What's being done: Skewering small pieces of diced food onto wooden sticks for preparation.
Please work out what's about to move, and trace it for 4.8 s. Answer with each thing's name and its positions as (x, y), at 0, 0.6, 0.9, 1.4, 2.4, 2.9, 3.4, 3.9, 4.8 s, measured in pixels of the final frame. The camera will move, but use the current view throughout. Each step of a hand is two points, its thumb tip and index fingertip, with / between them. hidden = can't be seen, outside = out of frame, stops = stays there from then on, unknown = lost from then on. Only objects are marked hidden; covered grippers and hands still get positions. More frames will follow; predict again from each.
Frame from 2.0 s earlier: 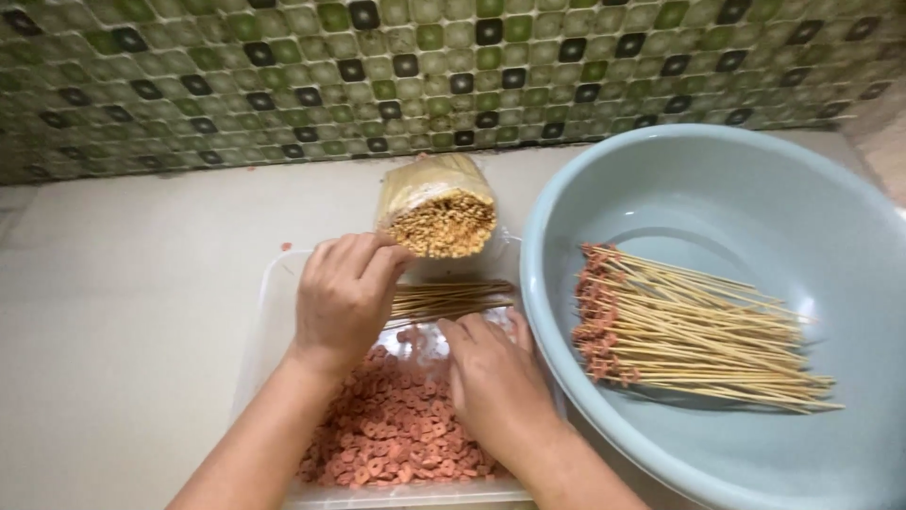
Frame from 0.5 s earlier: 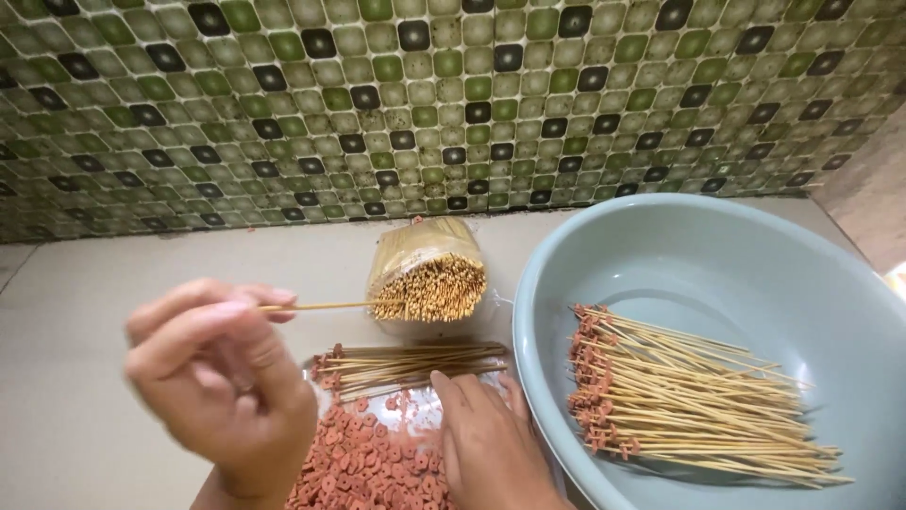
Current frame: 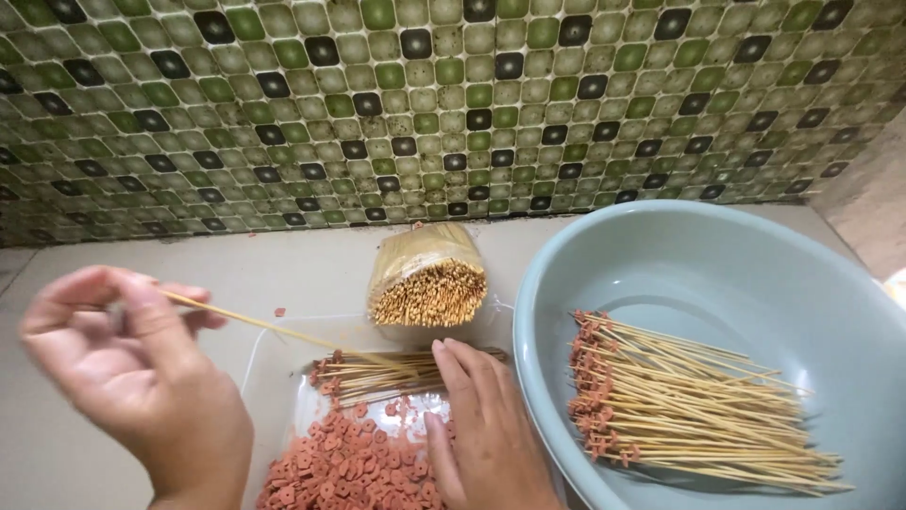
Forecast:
thin wooden skewer: (290, 334) (408, 395) (411, 393) (417, 396) (425, 368) (421, 370) (420, 371) (411, 379) (409, 386)
left hand: (127, 281)/(103, 281) (340, 346)/(340, 329) (375, 386)/(366, 400) (420, 437)/(426, 418) outside/(441, 438) (449, 498)/(431, 460) outside/(430, 472) (438, 501)/(429, 469) (444, 502)/(434, 478)
right hand: (428, 416)/(436, 347) (441, 430)/(424, 392) (458, 441)/(446, 423) (438, 433)/(438, 425) (450, 391)/(440, 380) (453, 392)/(441, 383) (454, 387)/(435, 379) (444, 390)/(429, 387) (444, 396)/(432, 399)

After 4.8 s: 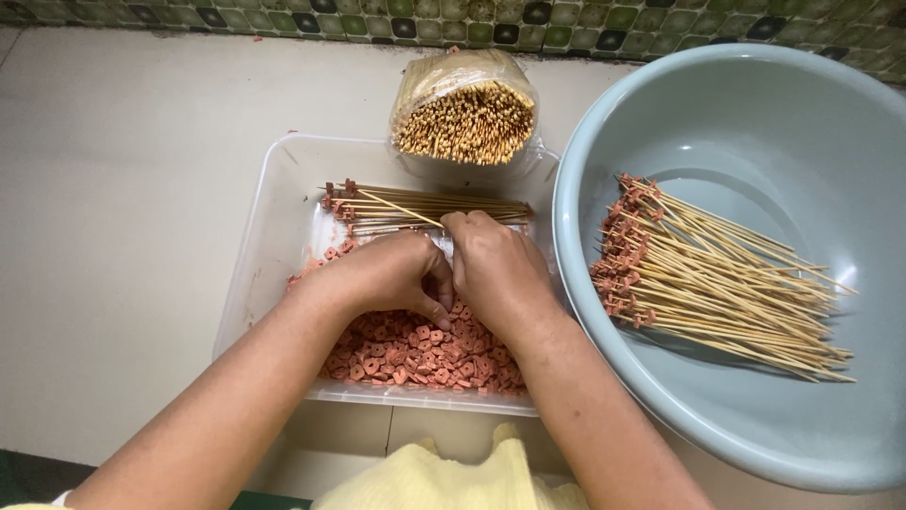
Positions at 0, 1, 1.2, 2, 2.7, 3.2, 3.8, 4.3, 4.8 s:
small pink sausage slice: hidden hidden hidden (402, 212) (371, 174) (370, 178) (367, 183) (373, 191) (378, 192)
left hand: (452, 332)/(444, 312) (444, 330)/(438, 318) (437, 328)/(439, 319) (412, 223)/(413, 218) (376, 186)/(376, 180) (368, 189)/(371, 184) (370, 193)/(369, 180) (370, 199)/(371, 189) (371, 199)/(375, 190)
right hand: (465, 238)/(452, 240) (467, 237)/(447, 234) (464, 238)/(451, 240) (469, 243)/(454, 234) (463, 249)/(447, 239) (464, 250)/(441, 235) (459, 257)/(433, 244) (464, 249)/(434, 238) (461, 246)/(437, 237)

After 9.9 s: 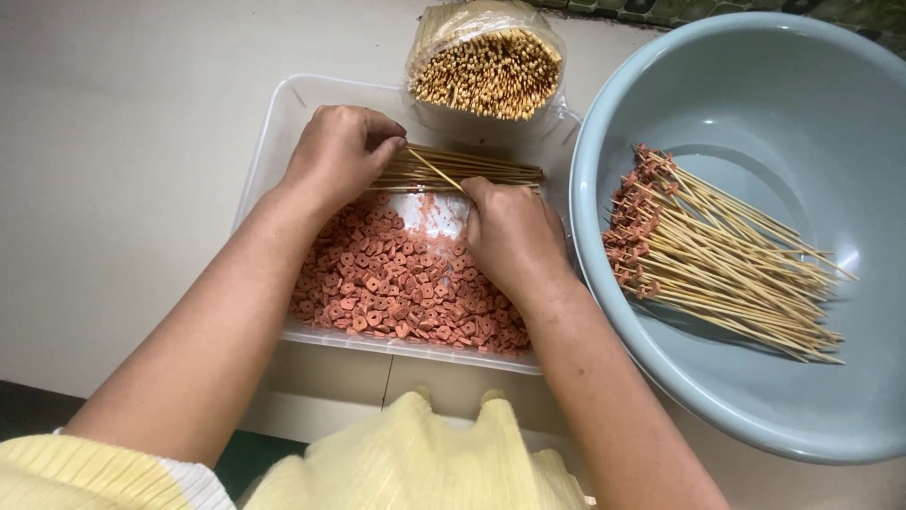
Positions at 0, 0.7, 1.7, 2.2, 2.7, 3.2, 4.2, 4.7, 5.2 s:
left hand: (393, 145)/(400, 138) (396, 147)/(398, 139) (404, 145)/(407, 131) (404, 143)/(407, 130) (406, 146)/(409, 133) (405, 146)/(415, 131) stops
right hand: (479, 207)/(461, 197) (477, 209)/(456, 201) (476, 216)/(462, 211) (475, 214)/(460, 219) (475, 218)/(469, 229) (501, 229)/(477, 229) (489, 221)/(486, 229) (500, 229)/(482, 240) (494, 229)/(477, 238)

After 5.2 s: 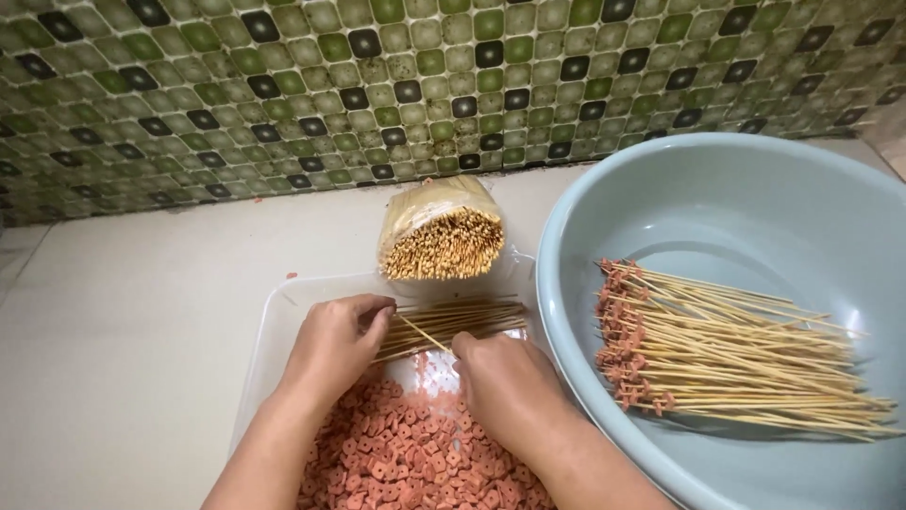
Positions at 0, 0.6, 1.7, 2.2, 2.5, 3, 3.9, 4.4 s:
right hand: (485, 373)/(471, 387) (488, 374)/(476, 380) (484, 362)/(469, 385) (476, 359)/(473, 384) (483, 366)/(478, 376) (475, 357)/(476, 378) (474, 359)/(478, 375) (479, 366)/(476, 377)

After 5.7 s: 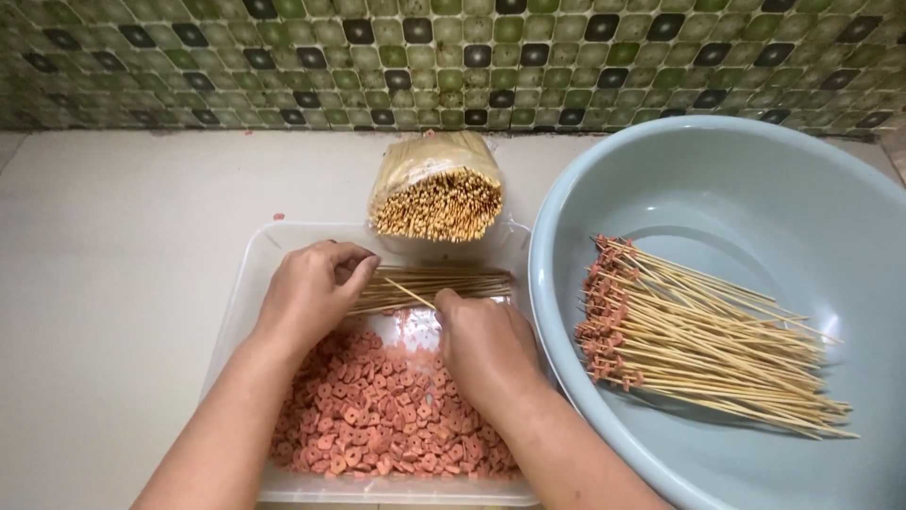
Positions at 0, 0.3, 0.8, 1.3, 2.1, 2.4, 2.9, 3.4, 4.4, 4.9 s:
thin wooden skewer: (426, 303) (428, 302) (424, 300) (423, 298) (417, 293) (416, 286) hidden hidden hidden hidden
left hand: (368, 263)/(369, 260) (381, 271)/(374, 262) (385, 286)/(372, 265) (371, 293)/(374, 283) (360, 289)/(359, 283) (355, 283)/(358, 278) (352, 283)/(354, 279) (357, 283)/(350, 279) (396, 249)/(379, 240) (390, 232)/(386, 231)
right hand: (445, 327)/(443, 331) (444, 324)/(445, 329) (454, 324)/(446, 317) (450, 325)/(443, 329) (447, 331)/(442, 311) (446, 323)/(439, 318) (461, 314)/(445, 295) (454, 315)/(444, 300) (449, 328)/(440, 309) (448, 327)/(442, 308)

